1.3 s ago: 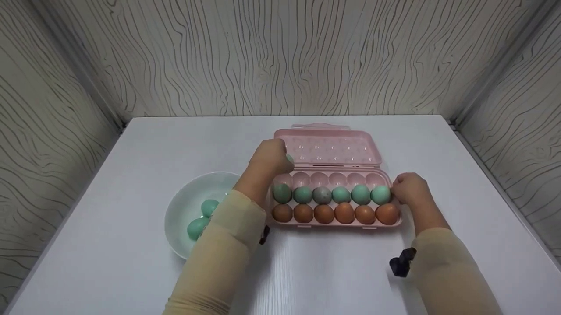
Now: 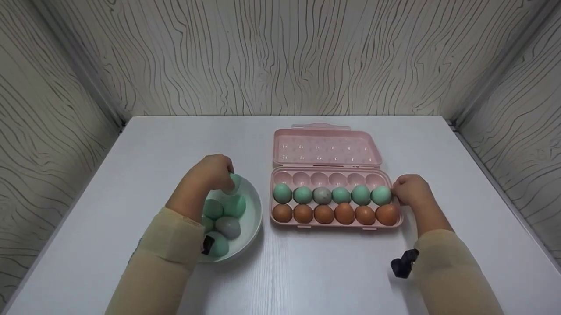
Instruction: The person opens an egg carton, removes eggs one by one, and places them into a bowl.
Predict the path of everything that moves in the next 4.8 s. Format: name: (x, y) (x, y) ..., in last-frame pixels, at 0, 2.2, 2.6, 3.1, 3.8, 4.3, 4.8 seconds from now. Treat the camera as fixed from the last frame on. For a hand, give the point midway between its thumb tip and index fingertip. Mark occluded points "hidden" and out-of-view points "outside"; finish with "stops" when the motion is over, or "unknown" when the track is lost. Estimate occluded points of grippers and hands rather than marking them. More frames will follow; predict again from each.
mint green egg: (231, 183) (223, 202) stops
left hand: (240, 189) (230, 203) (234, 187) (238, 169) (255, 157) (271, 165) (282, 173)
right hand: (400, 198) (400, 199) (398, 197) (399, 190) (386, 194) (383, 200) (382, 200)

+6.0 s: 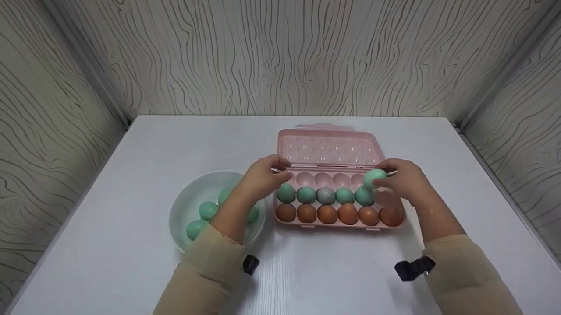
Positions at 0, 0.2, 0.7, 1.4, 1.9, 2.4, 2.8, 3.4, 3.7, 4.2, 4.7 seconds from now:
mint green egg: (375, 179) (363, 176) (336, 174) (320, 174) (312, 172) (293, 161) (270, 153) (246, 167) (245, 182) (245, 194) (243, 199)
left hand: (299, 178) (306, 179) (325, 182) (332, 183) (324, 182) (306, 169) (282, 161) (259, 177) (257, 191) (254, 203) (252, 206)
right hand: (379, 183) (368, 180) (342, 178) (328, 180) (329, 180) (339, 180) (346, 181) (357, 179) (361, 178) stops

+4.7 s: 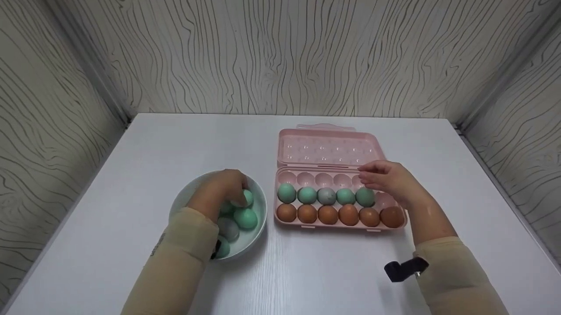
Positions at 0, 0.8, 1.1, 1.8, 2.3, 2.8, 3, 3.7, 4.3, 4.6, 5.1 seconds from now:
mint green egg: (365, 196) (365, 196) (365, 196) (365, 196) (365, 196) (365, 196) (364, 196) (365, 194) (361, 181) (349, 176) (333, 177)
left hand: (253, 206) (249, 204) (251, 194) (273, 167) (290, 159) (300, 167) (302, 171) (304, 175) (309, 177) (318, 180) (331, 186)
right hand: (365, 181) (364, 182) (364, 180) (367, 181) (371, 184) (365, 194) (363, 198) (366, 198) (363, 184) (352, 180) (337, 180)

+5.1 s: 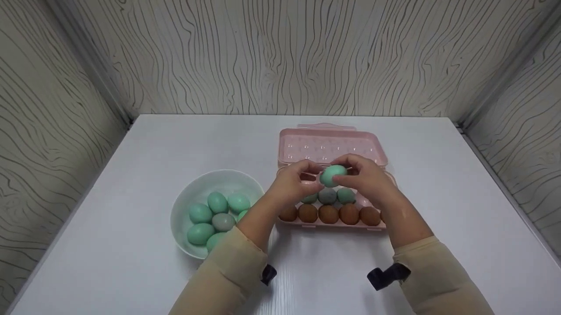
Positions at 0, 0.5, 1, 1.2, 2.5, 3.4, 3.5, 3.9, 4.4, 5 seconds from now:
mint green egg: (333, 176) (326, 178) (317, 179) (316, 178) (254, 166) (237, 189) (237, 189) (239, 191) (238, 193) (233, 192)
left hand: (331, 185) (334, 185) (330, 186) (328, 186) (264, 175) (246, 196) (247, 196) (247, 199) (247, 202) (237, 199)
right hand: (337, 179) (329, 181) (323, 182) (324, 181) (352, 176) (356, 173) stops

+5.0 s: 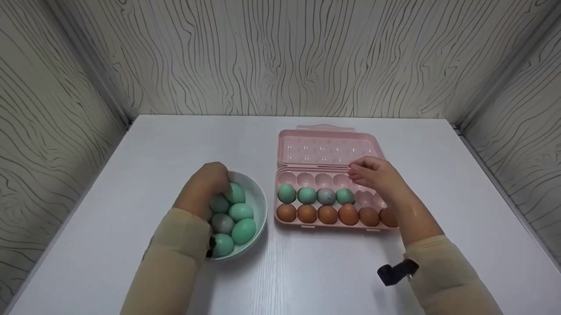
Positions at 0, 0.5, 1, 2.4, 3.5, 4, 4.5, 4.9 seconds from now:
mint green egg: (345, 196) (345, 196) (345, 196) (341, 195) (345, 179) (333, 175) (317, 177) (310, 179)
left hand: (236, 199) (242, 181) (254, 166) (287, 171) (298, 179) (311, 182) (322, 187) (322, 188)
right hand: (356, 175) (357, 173) (355, 177) (343, 204) (347, 185) (335, 178) (322, 180) (319, 181)

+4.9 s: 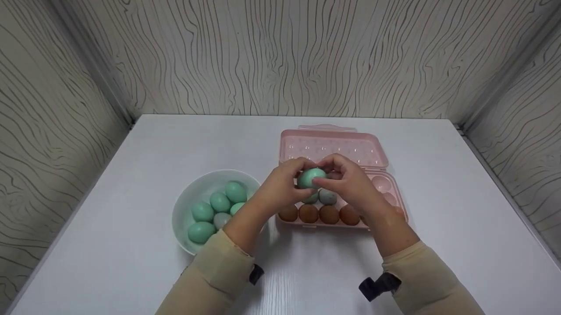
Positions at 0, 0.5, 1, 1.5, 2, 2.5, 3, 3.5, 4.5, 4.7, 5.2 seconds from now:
mint green egg: (312, 179) (298, 175) (263, 162) (233, 176) (228, 198) (226, 203) stops
left hand: (324, 188) (310, 183) (274, 171) (243, 185) (238, 205) (236, 212) (237, 209) (248, 191) (273, 182) (280, 183) (301, 186)
right hand: (321, 181) (320, 181) (331, 180) (340, 179) (345, 179) (348, 178) (352, 178) (368, 177) (402, 197) (403, 199) (405, 203)

